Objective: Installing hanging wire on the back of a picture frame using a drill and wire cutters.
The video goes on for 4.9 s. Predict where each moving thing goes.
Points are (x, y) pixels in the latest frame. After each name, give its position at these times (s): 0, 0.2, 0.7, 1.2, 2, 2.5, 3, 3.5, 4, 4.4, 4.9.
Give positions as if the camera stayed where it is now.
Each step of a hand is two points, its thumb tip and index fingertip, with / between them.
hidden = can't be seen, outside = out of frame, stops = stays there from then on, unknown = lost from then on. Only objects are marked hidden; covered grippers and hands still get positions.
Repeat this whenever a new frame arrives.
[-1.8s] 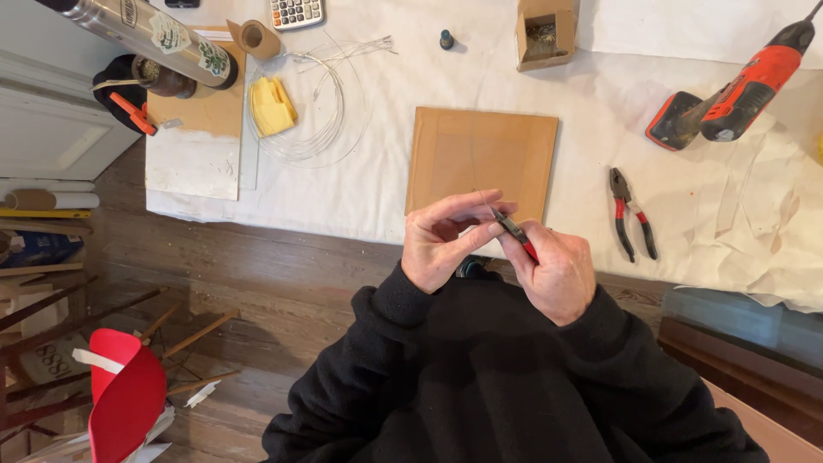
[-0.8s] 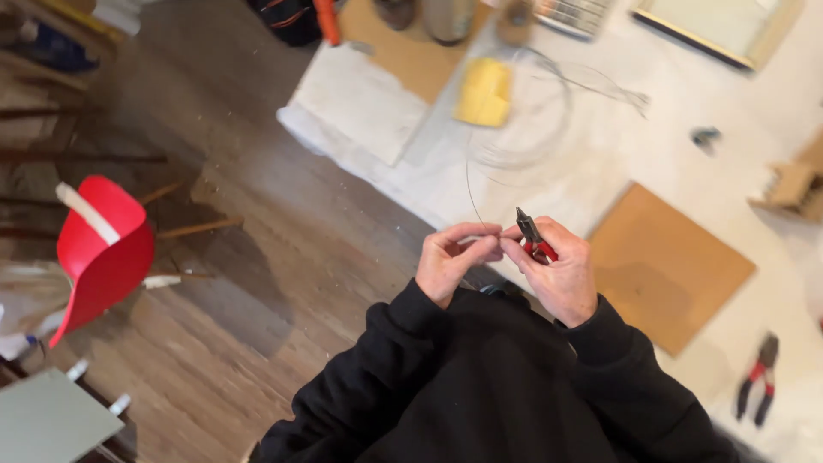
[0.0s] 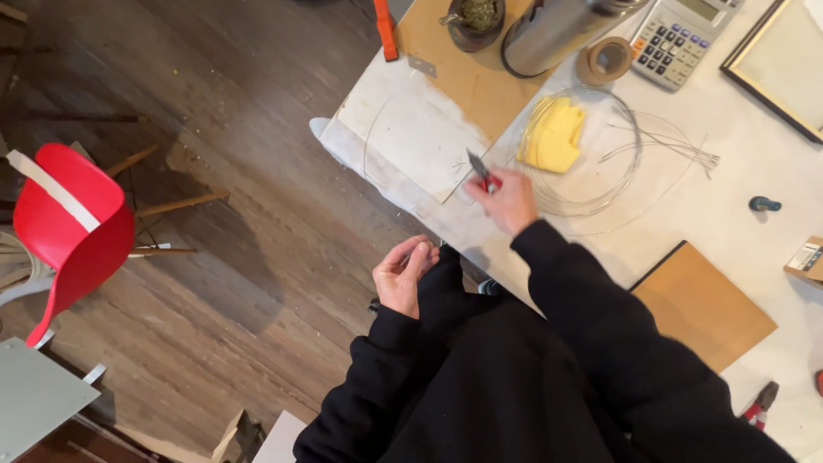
small red-handled wire cutters: (484, 175) (475, 152) (523, 249) (542, 255) stops
large red and black pliers: (759, 408) (759, 408) (759, 408) (781, 442) outside outside outside outside (814, 456) outside outside
length of thin hanging wire: (369, 131) (370, 135) (488, 163) (708, 270) outside outside outside outside outside outside outside
left hand: (423, 247)/(423, 238) (417, 250)/(418, 240) (465, 256)/(467, 247) (614, 327)/(622, 317) outside outside outside outside outside outside outside
right hand: (464, 188)/(475, 190) (457, 162)/(469, 169) (525, 258)/(531, 250) (758, 441)/(808, 459) outside outside outside outside outside outside outside

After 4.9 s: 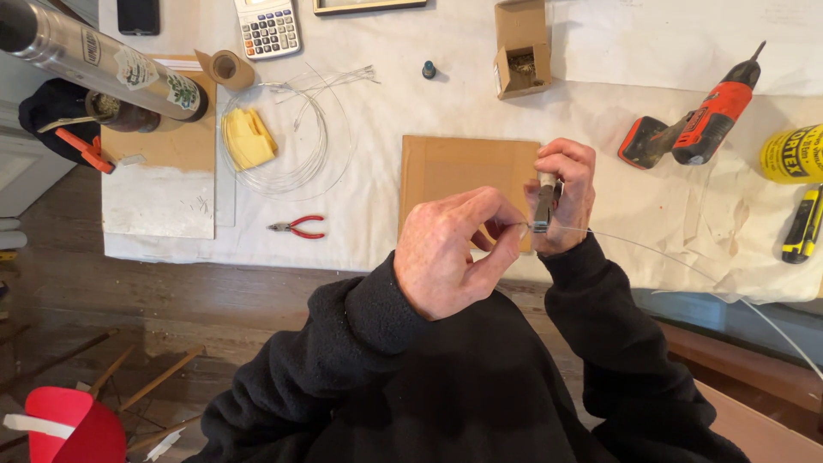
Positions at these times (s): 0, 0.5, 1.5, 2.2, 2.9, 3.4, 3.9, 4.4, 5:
large red and black pliers: (545, 202) (543, 204) (547, 214) (556, 219) (551, 224) (535, 208) (610, 214) stops
length of thin hanging wire: (682, 262) (678, 264) (692, 278) (714, 277) (659, 248) (658, 198) (566, 193) (558, 244) (492, 242)
left hand: (517, 232)/(511, 228) (519, 234)/(511, 229) (525, 244)/(514, 236) (525, 252)/(535, 242) (527, 251)/(535, 238) (521, 214)/(520, 210) (480, 211)/(485, 198) (478, 245)/(489, 235) (470, 249)/(481, 242)
right hand: (529, 176)/(543, 161) (530, 179)/(542, 161) (511, 167)/(536, 170) (517, 165)/(546, 175) (500, 178)/(536, 182) (509, 191)/(521, 181) (599, 228)/(623, 213) (615, 206)/(612, 188) (513, 244)/(508, 230)

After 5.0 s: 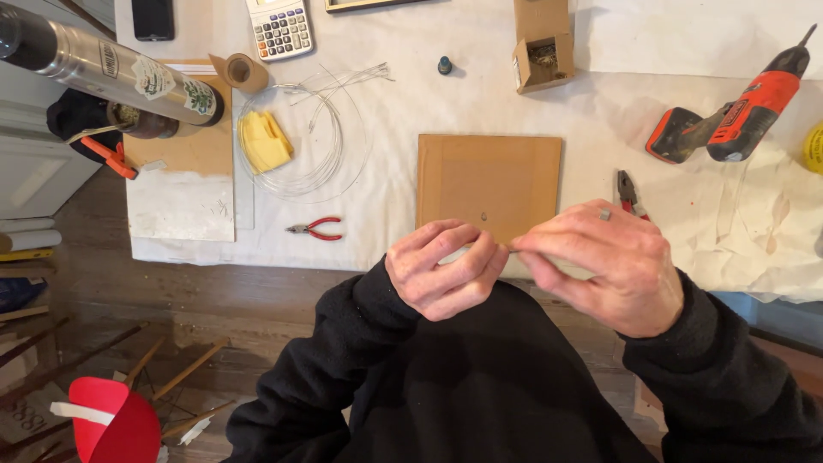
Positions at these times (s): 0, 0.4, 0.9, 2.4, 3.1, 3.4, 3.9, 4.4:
length of thin hanging wire: (511, 248) (483, 230) (438, 236) (439, 225) (477, 230) stops
left hand: (487, 255)/(499, 249) (458, 238)/(457, 232) (421, 236)/(421, 227) (412, 220)/(409, 225) stops
right hand: (532, 249)/(527, 236) (511, 237)/(503, 225) (456, 242)/(450, 234) (452, 228)/(451, 224) (550, 235)/(548, 231) (552, 228)/(551, 229) stops

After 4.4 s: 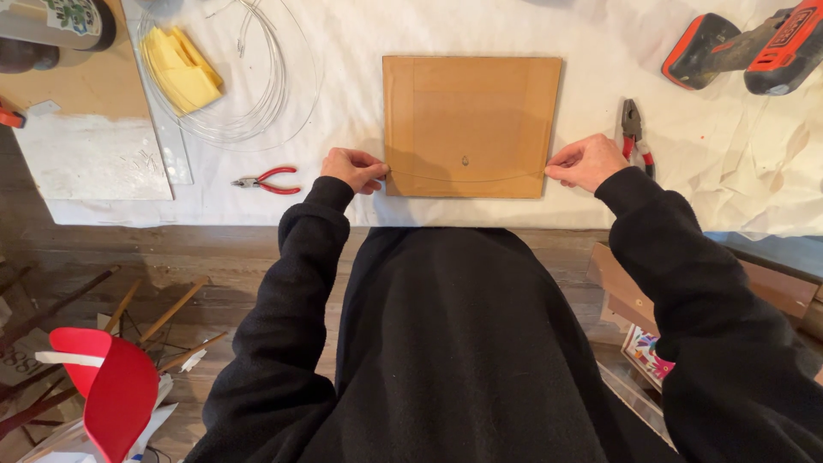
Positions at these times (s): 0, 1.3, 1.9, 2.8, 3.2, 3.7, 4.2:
small red-handled wire cutters: (267, 180) (267, 180) (267, 180) (267, 180) (291, 200) (374, 193) (399, 198)
length of thin hanging wire: (467, 180) (468, 182) (473, 172) (314, 291) (230, 246) (180, 163) (345, 143)
left hand: (384, 167)/(381, 169) (386, 167)/(383, 170) (391, 162)/(387, 168) (304, 275)/(291, 254) (204, 324)/(194, 310) (226, 290)/(198, 252) (292, 280)/(287, 227)
right hand: (549, 171)/(552, 169) (549, 172)/(552, 172) (547, 168)/(559, 165) (320, 309)/(304, 306) (282, 247)/(258, 224) (325, 239)/(318, 238) (356, 250)/(321, 230)

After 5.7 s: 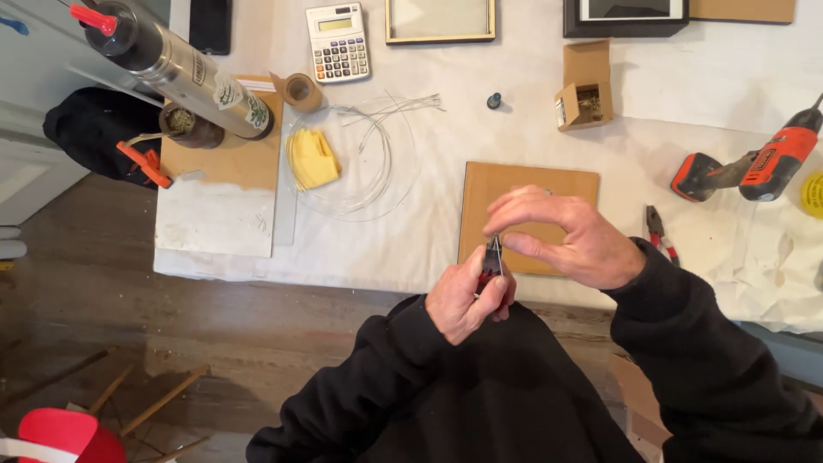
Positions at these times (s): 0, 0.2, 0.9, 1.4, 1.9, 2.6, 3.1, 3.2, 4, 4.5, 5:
small red-handled wire cutters: (491, 264) (492, 262) (481, 253) (481, 252) (479, 249) (476, 240) (483, 250) (484, 253) (490, 273) (490, 256) (489, 254)
length of thin hanging wire: (500, 261) (511, 277) (509, 254) (513, 251) (515, 242) (555, 209) (530, 219) (534, 221) (534, 228) (546, 233) (660, 310)
left hand: (503, 276)/(502, 277) (502, 275)/(502, 278) (494, 253)/(508, 255) (497, 251)/(506, 261) (498, 247)/(503, 260) (497, 239)/(495, 254) (501, 252)/(495, 264) (503, 256)/(497, 268) (519, 277)/(512, 285) (516, 264)/(504, 272) (515, 259)/(505, 265)
right hand: (507, 245)/(491, 225) (510, 242)/(498, 234) (523, 219)/(509, 219) (525, 217)/(509, 216) (523, 215)/(509, 216) (537, 218)/(540, 184) (563, 222)/(557, 201) (576, 224)/(562, 202) (570, 255)/(563, 224) (563, 245)/(563, 220) (552, 258)/(544, 244)

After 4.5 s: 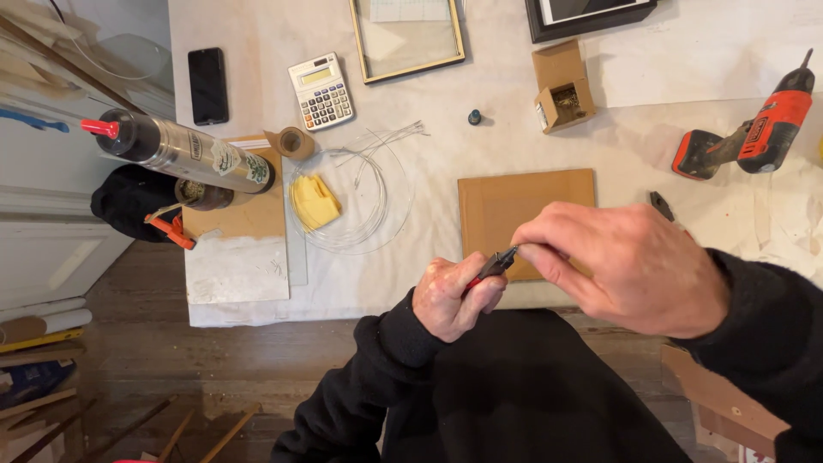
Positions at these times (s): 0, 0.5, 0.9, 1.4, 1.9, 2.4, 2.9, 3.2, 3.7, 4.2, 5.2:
small red-handled wire cutters: (492, 268) (493, 264) (498, 262) (502, 265) (504, 259) (500, 258) (506, 256) (506, 256) (503, 260) (509, 258) (515, 267)
length of thin hanging wire: (519, 247) (643, 308) (667, 356) (637, 301) (652, 360) (527, 255) (547, 233) (670, 352) (683, 331) (663, 350) (563, 244)
left hand: (500, 279)/(490, 288) (501, 273)/(492, 280) (506, 273)/(498, 282) (510, 277)/(499, 284) (511, 271)/(502, 278) (503, 269)/(485, 271) (511, 270)/(500, 279) (514, 270)/(500, 279) (511, 274)/(501, 281) (513, 273)/(499, 281) (522, 280)/(507, 286)
right hand: (530, 259)/(527, 236) (525, 272)/(520, 258) (541, 257)/(537, 228) (538, 233)/(528, 252) (553, 245)/(544, 219) (538, 234)/(534, 240) (542, 254)/(548, 218) (552, 242)/(552, 215) (543, 236)/(539, 229) (566, 243)/(546, 213) (551, 272)/(547, 254)

